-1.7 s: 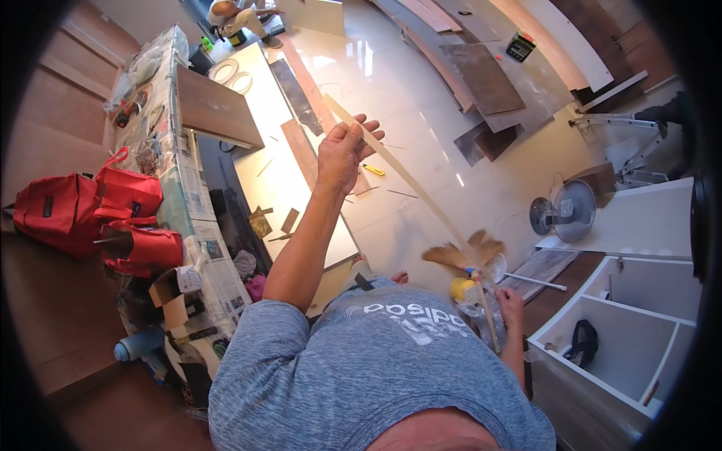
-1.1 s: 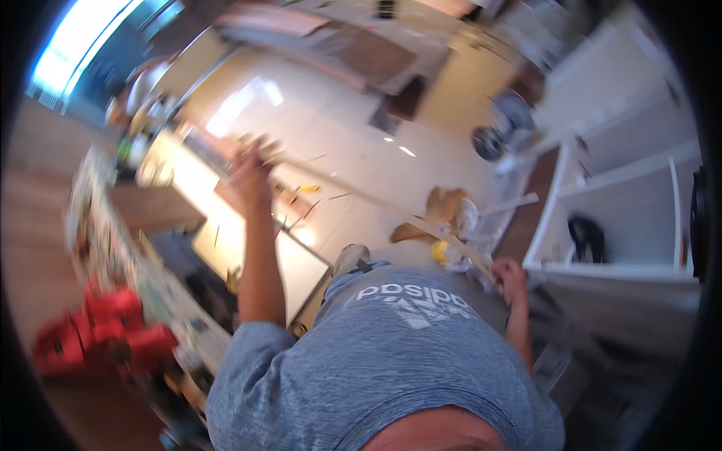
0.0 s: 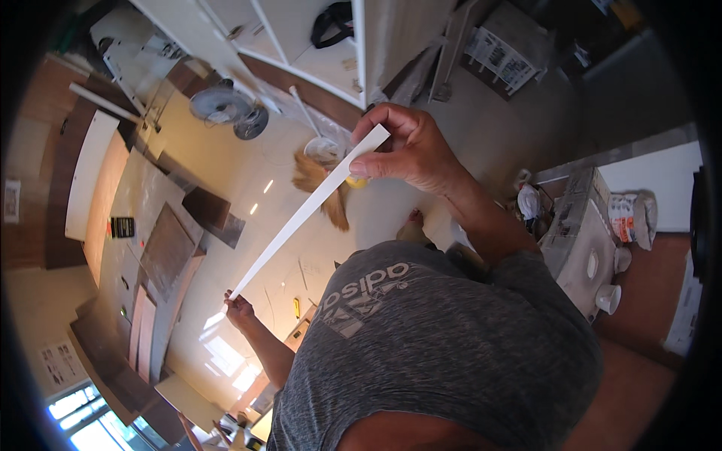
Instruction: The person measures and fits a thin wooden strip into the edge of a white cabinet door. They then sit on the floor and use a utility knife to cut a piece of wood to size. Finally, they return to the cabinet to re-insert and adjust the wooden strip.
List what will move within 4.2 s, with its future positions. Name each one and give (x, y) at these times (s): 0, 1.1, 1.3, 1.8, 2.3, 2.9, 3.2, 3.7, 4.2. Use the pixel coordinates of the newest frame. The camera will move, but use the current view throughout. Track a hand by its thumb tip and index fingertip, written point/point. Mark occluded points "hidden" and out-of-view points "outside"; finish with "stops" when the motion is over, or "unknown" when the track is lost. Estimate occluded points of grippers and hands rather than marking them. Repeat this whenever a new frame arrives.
thin white wooden edging strip: (296, 220) (552, 106) (557, 98) (553, 34) (541, 11) outside outside hidden hidden
left hand: (223, 301)/(225, 295) (416, 125)/(415, 125) (437, 100)/(436, 103) (538, 33)/(530, 25) (535, 11)/(535, 12) outside/(531, 3) outside unknown
right hand: (356, 168)/(351, 138) (625, 91)/(623, 90) (631, 96)/(630, 100) (572, 24)/(568, 25) (556, 8)/(551, 12) outside outside unknown

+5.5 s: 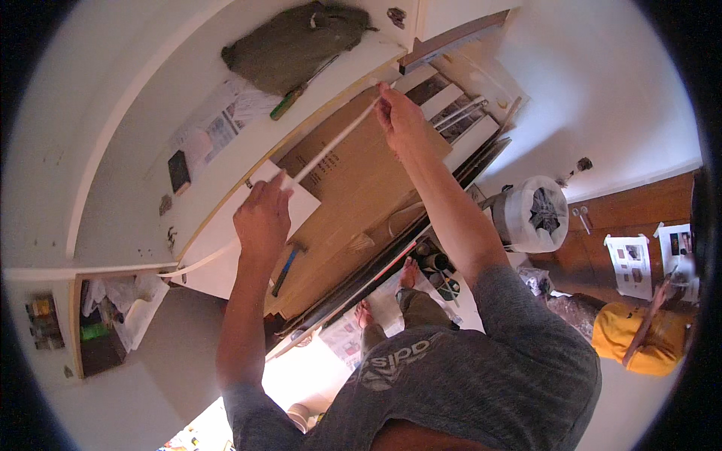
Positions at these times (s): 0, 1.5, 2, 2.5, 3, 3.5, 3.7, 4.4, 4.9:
thin white wooden edging strip: (299, 177) (310, 127) (316, 121) (318, 118) (312, 125) (314, 121) (309, 123) (316, 112) (310, 116)
left hand: (285, 191)/(285, 185) (301, 137)/(303, 127) (298, 141)/(298, 131) (297, 140)/(298, 131) (301, 137)/(300, 129) (300, 137)/(298, 129) (295, 139)/(293, 130) (279, 142)/(276, 137) (281, 141)/(280, 135)
right hand: (386, 86)/(383, 94) (392, 56)/(394, 60) (394, 57)/(395, 61) (393, 56)/(395, 61) (397, 57)/(401, 64) (397, 54)/(400, 59) (403, 59)/(399, 59) (400, 54)/(395, 57) (394, 49)/(390, 56)

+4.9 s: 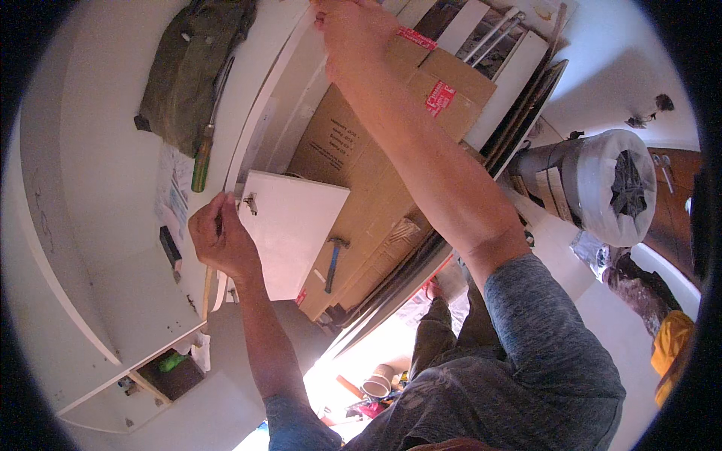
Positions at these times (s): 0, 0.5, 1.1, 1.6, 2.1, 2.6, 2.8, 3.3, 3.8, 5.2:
thin white wooden edging strip: (236, 165) (238, 159) (233, 183) (229, 199) (222, 221) (219, 236) (214, 252) (209, 283) stops
left hand: (229, 198)/(223, 194) (236, 194)/(226, 189) (234, 208)/(224, 201) (230, 218)/(222, 217) (220, 255)/(212, 252) (217, 267)/(212, 267) (216, 275)/(212, 277) (209, 293)/(203, 293) (212, 307)/(215, 301) (206, 309)/(212, 301)
right hand: outside/(322, 5) outside/(314, 3) (295, 29)/(304, 41) (278, 53)/(293, 66) (258, 90)/(274, 100) (242, 130)/(259, 138) (224, 206)/(235, 200) (213, 269)/(204, 270) (212, 262)/(205, 263) (212, 268)/(205, 269)

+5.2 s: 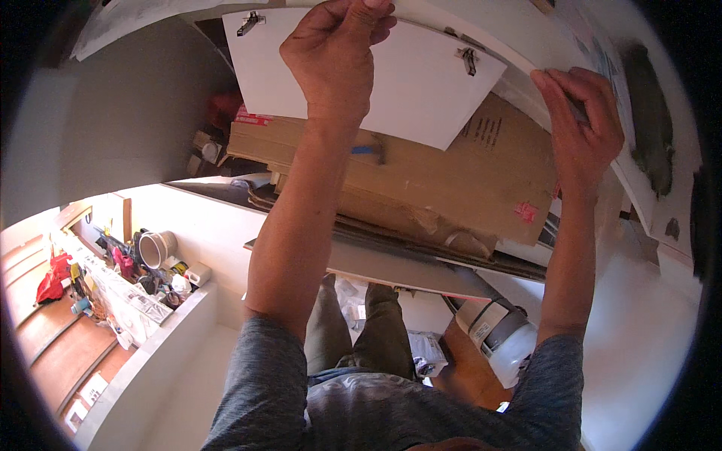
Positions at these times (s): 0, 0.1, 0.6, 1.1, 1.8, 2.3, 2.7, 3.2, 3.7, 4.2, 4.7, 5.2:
thin white wooden edging strip: (479, 34) (482, 37) (452, 35) (456, 29) (452, 25) (435, 23) (542, 92) (562, 111) (551, 109) (561, 122) (560, 119) (566, 118)
left hand: outside/(380, 3) outside/(381, 3) outside/(403, 8) outside/(416, 5) outside/(397, 8) outside/(378, 2) outside/(373, 9) (383, 0)/(381, 14) outside/(387, 13) outside/(354, 1) outside outside
right hand: (541, 81)/(553, 76) (540, 79)/(552, 74) (478, 41)/(489, 21) (474, 52)/(480, 33) (468, 44)/(481, 21) (440, 26)/(478, 8) (514, 149)/(532, 143) (578, 142)/(558, 135) (577, 122)/(564, 120) (621, 216)/(619, 212) (634, 212)/(629, 209) (633, 227)/(631, 226)

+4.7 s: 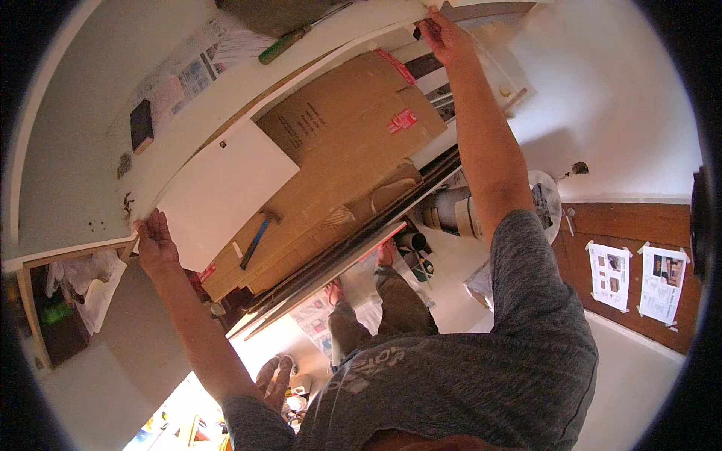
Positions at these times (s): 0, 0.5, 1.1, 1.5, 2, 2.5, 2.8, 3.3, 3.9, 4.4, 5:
thin white wooden edging strip: (257, 105) (253, 104) (246, 110) (235, 118) (220, 134) (235, 117) stops
left hand: (137, 222)/(144, 215) (138, 223)/(143, 216) (144, 216)/(146, 212) (143, 213)/(149, 208) (147, 212)/(151, 206) (142, 217)/(147, 211) (139, 221)/(142, 213) (136, 224)/(141, 216) (135, 224)/(141, 215) (137, 221)/(143, 212) (155, 199)/(167, 192)
right hand: (435, 12)/(432, 16) (450, 19)/(450, 21) (473, 20)/(461, 22) (422, 25)/(404, 26) (330, 63)/(330, 55) (335, 64)/(336, 52) (333, 62)/(335, 60) (333, 60)/(335, 61) (340, 59)/(342, 60) (337, 59)/(340, 58) (327, 61)/(324, 63)

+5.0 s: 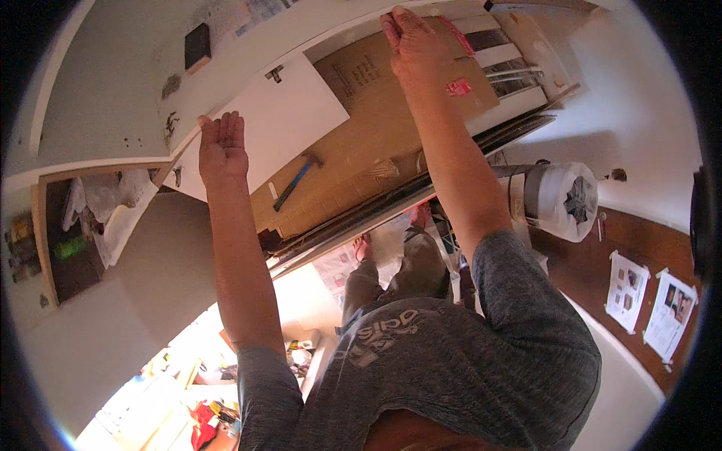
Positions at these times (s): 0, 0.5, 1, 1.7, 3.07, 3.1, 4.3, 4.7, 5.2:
thin white wooden edging strip: (305, 47) (309, 45) (330, 35) outside outside outside outside outside (438, 1)
left hand: (199, 123)/(213, 118) (208, 112)/(215, 108) (415, 5)/outside outside (410, 2)/outside (410, 2)/outside (414, 4)/outside (419, 4)/outside (417, 3)/outside
right hand: (404, 11)/(399, 13) (394, 9)/(390, 14) (435, 8)/(422, 12) outside outside outside outside outside outside

